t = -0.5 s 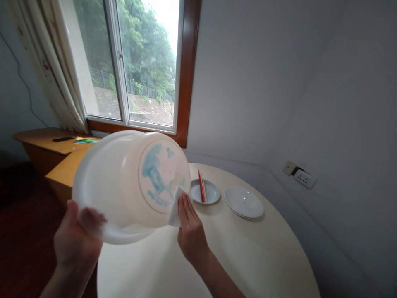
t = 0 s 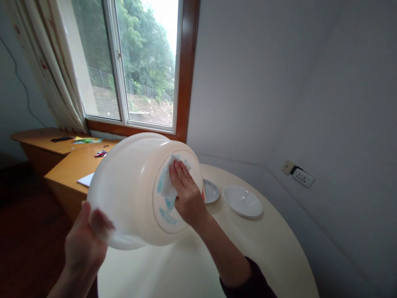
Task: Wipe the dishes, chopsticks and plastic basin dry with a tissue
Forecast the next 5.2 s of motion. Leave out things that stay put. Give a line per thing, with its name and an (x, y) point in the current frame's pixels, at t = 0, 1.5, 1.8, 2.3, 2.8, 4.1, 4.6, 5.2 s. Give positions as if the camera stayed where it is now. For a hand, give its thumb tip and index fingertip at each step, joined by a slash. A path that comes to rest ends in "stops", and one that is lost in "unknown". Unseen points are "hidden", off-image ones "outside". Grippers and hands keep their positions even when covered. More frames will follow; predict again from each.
white plastic basin: (144, 190) (154, 168) (157, 169) stops
white tissue: (172, 176) (195, 231) (195, 230) (193, 231) (196, 228) (179, 219) (173, 221) (176, 219)
left hand: (88, 206)/(96, 205) (161, 179)/(153, 181) (165, 182)/(158, 183) (166, 185)/(160, 184) (173, 192)/(172, 201) (182, 206)/(188, 209) unknown
right hand: (183, 190)/(171, 165) (200, 235)/(194, 222) (201, 235)/(194, 221) (200, 234)/(193, 222) (203, 231)/(197, 220) (179, 224)/(173, 214) (164, 227)/(173, 209) (157, 246)/(168, 225)

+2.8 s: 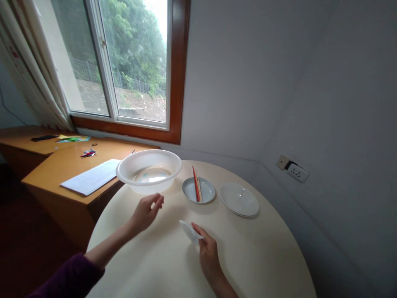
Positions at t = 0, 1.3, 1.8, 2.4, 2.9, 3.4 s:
white tissue: (191, 233) (172, 225) (166, 226) (169, 224) (167, 221) (168, 221)
left hand: (164, 196)/(164, 206) (176, 209)/(182, 212) unknown
right hand: (198, 235)/(192, 224) (171, 231)/(165, 220) (156, 233)/(167, 212) (148, 258)/(160, 231) unknown

